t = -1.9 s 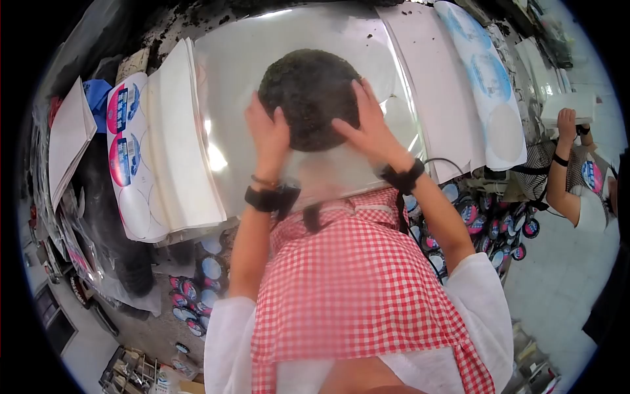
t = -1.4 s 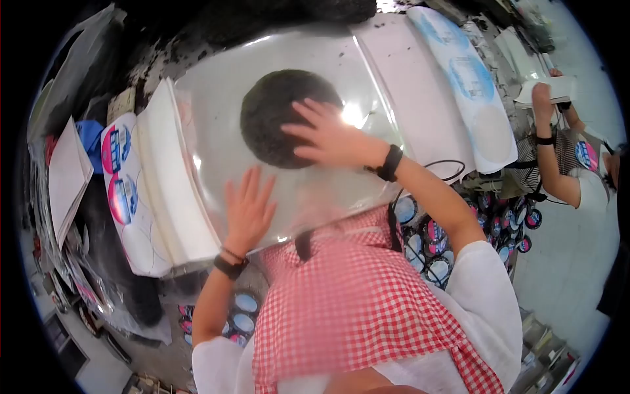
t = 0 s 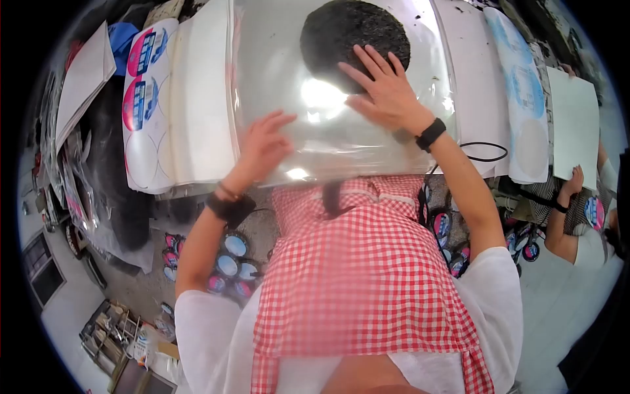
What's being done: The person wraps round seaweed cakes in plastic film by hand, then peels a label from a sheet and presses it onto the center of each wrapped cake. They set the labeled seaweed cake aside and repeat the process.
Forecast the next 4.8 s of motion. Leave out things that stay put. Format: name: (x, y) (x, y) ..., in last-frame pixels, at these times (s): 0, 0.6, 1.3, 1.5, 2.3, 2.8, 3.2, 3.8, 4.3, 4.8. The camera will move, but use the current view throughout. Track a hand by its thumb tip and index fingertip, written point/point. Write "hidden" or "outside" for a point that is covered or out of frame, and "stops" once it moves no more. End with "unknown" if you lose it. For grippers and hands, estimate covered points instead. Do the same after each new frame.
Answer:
round dark seaweed cake: (354, 46) (354, 47) (353, 34) (351, 39) (356, 45) (351, 43) (353, 42) (359, 48) (362, 46) (341, 55)
clear plastic film sheet: (340, 84) (345, 72) (344, 58) (344, 58) (349, 64) (342, 68) (331, 65) (328, 61) (333, 59) (332, 70)
round light blue label: (525, 89) (525, 89) (525, 89) (525, 89) (525, 89) (525, 89) (527, 90) (529, 92) (559, 110) (364, 28)
left hand: (288, 152)/(284, 149) (363, 76)/(338, 48) (356, 54)/(353, 33) (353, 59)/(352, 44) (363, 53)/(347, 18) (372, 38)/(353, 11) (368, 47)/(372, 30) (368, 47)/(359, 41) (372, 44)/(363, 23) (361, 55)/(356, 37)
right hand: (353, 95)/(344, 63) (371, 71)/(377, 63) (373, 49)/(380, 31) (355, 57)/(363, 43) (350, 64)/(352, 40) (352, 51)/(346, 36) (362, 57)/(375, 32) (510, 91)/(514, 89) (571, 130)/(571, 125) (391, 70)/(371, 41)

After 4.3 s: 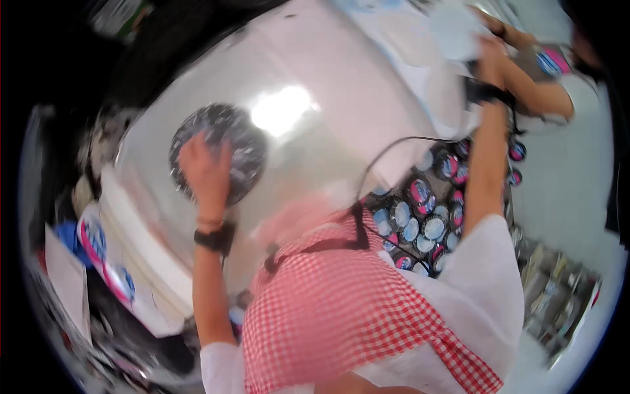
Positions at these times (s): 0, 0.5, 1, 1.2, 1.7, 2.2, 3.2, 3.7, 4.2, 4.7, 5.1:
round dark seaweed cake: (219, 154) (214, 166) (213, 161) (205, 165) (209, 165) (202, 184) (215, 170) (217, 167) hidden hidden hidden
round dark seaweed cake: hidden hidden hidden hidden hidden hidden hidden hidden outside (249, 75) (236, 179)
round dark seaweed cake: hidden hidden hidden hidden hidden hidden hidden hidden (186, 24) (156, 88) (178, 113)
clear plastic film sheet: (219, 154) (214, 166) (213, 161) (205, 165) (209, 165) (202, 184) (215, 170) (217, 167) hidden hidden hidden
round light blue label: (456, 32) (197, 154) (204, 164) (200, 168) (200, 174) hidden hidden hidden hidden hidden hidden
round pink and blue label: (118, 282) (118, 282) (118, 282) (118, 282) (118, 282) (118, 282) (104, 235) (207, 162) hidden hidden hidden
left hand: (225, 143)/(204, 132) (227, 153)/(213, 140) (226, 160)/(199, 145) (171, 179)/(165, 156) (178, 199)/(159, 192) (131, 276)/(124, 278) (152, 292)/(140, 287) (236, 170)/(223, 145) (109, 351)/(78, 288) (181, 189)/(191, 169) (213, 196)/(193, 190)
right hand: (480, 44)/(477, 37) (252, 159)/(215, 159) (200, 154)/(191, 129) (192, 172)/(179, 150) (245, 169)/(235, 132) (228, 209)/(200, 184) (245, 156)/(242, 121) (255, 155)/(249, 123) (241, 23)/outside (273, 111)/(257, 89) (260, 160)/(271, 124)

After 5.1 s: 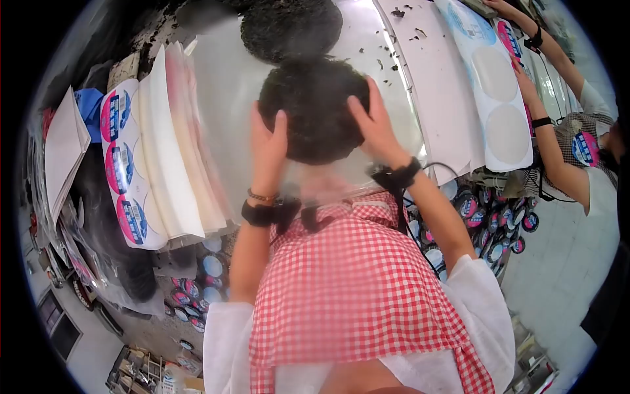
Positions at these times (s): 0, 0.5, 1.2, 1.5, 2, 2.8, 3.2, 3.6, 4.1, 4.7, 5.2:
round dark seaweed cake: (314, 109) (304, 111) (301, 101) (301, 100) (302, 99) (301, 93) (298, 86) (299, 85) (300, 87) (294, 85) (288, 79)
round dark seaweed cake: (291, 25) (280, 31) hidden hidden hidden hidden hidden hidden hidden hidden hidden
clear plastic film sheet: (310, 108) (310, 108) (310, 108) (310, 108) (306, 115) (304, 109) (301, 101) (307, 105) (309, 107) (296, 93) (292, 92)
left hand: (283, 114)/(261, 101) (272, 114)/(253, 105) (268, 100)/(245, 94) (273, 93)/(248, 94) (275, 189)/(277, 164) (324, 119)/(290, 95) (309, 113)/(286, 89) (301, 115)/(287, 86) (301, 114)/(286, 88) (309, 112)/(303, 88) (286, 86)/(284, 70)
right hand: (351, 100)/(367, 79) (303, 17)/outside (340, 87)/(349, 64) (329, 88)/(349, 57) (305, 132)/(296, 102) (321, 121)/(326, 116) (325, 120)/(339, 87) (560, 168)/(567, 164) (601, 164)/(609, 166) (309, 111)/(314, 84) (303, 95)/(303, 67)

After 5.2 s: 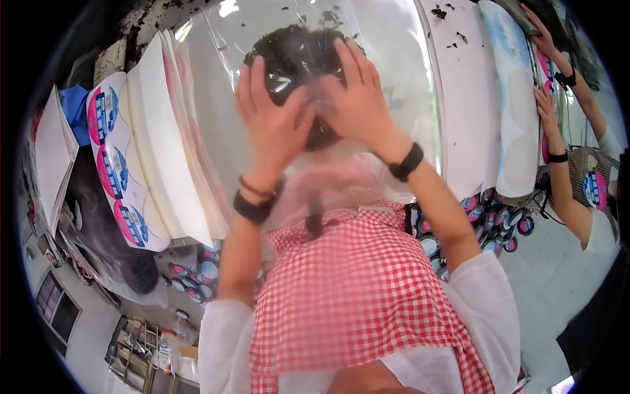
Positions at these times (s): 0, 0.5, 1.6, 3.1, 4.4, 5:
round dark seaweed cake: (305, 87) (306, 90) (318, 89) (313, 94) (305, 97) (304, 88)
clear plastic film sheet: (305, 87) (307, 91) (303, 91) (307, 90) (311, 90) (330, 57)
round light blue label: (504, 32) (504, 32) (504, 32) (552, 65) (306, 94) hidden
left hand: (302, 97)/(301, 77) (313, 113)/(289, 96) (328, 97)/(333, 71) (327, 88)/(319, 60) (227, 119)/(222, 90) (245, 177)/(232, 158)
right hand: (322, 105)/(325, 74) (306, 102)/(301, 60) (331, 104)/(326, 73) (535, 90)/(547, 67) (269, 114)/(258, 82) (347, 141)/(333, 117)

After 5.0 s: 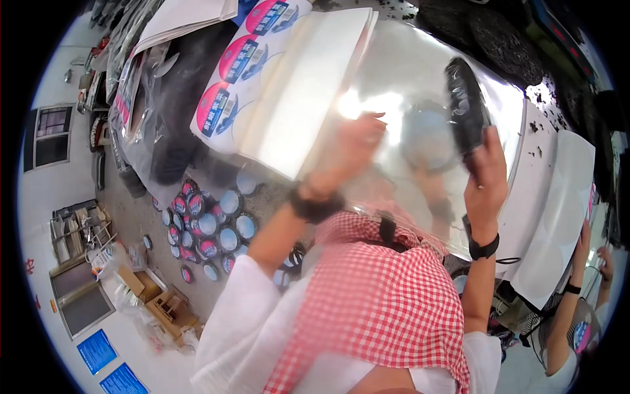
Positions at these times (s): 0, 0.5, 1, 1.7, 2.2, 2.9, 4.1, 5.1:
round dark seaweed cake: (467, 113) (445, 146) (446, 147) (445, 147) (437, 138) (431, 138) (456, 139) (451, 128)
clear plastic film sheet: (467, 113) (445, 146) (446, 147) (445, 147) (437, 138) (431, 138) (456, 139) (451, 128)
round pink and blue label: hidden (303, 11) (270, 22) (355, 61) (435, 120) (425, 131) (447, 137) (451, 131)
left hand: (381, 141)/(380, 123) (231, 124)/(231, 127) (294, 34)/(290, 25) (233, 23)/(231, 22) (427, 152)/(454, 138) (438, 123)/(434, 87) (464, 144)/(458, 117) (428, 132)/(408, 80)
right hand: (466, 161)/(475, 138) (435, 177)/(442, 150) (434, 170)/(448, 139) (447, 171)/(467, 141) (462, 165)/(481, 144) (468, 167)/(489, 150) (489, 195)/(503, 175) (482, 173)/(479, 161)

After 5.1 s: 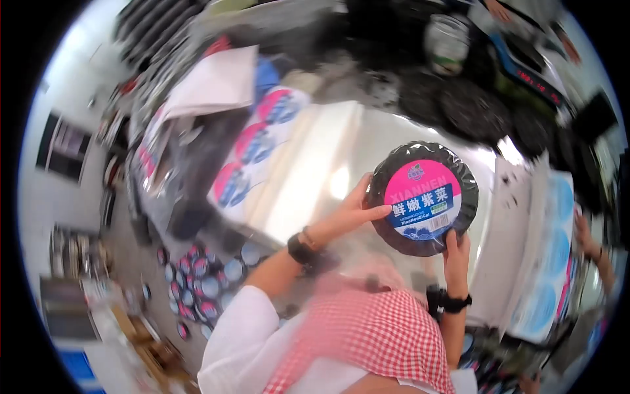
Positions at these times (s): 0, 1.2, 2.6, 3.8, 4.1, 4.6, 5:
round dark seaweed cake: (422, 198) (337, 67) stops
round dark seaweed cake: (474, 108) (475, 114) (415, 214) (415, 198) stops
clear plastic film sheet: (422, 198) (337, 67) stops
round pink and blue label: (423, 200) (334, 61) stops
left hand: (388, 203)/(377, 164) (408, 243)/(424, 227) (406, 200)/(391, 179) (349, 248)/(348, 247) (376, 217)/(373, 215) (420, 216)/(415, 189) (418, 211)/(417, 187)
right hand: (446, 230)/(445, 221) (472, 138)/(472, 118) (439, 224)/(456, 212) (404, 228)/(412, 207) (404, 227)/(407, 209) (437, 228)/(450, 209) (418, 216)/(429, 199)

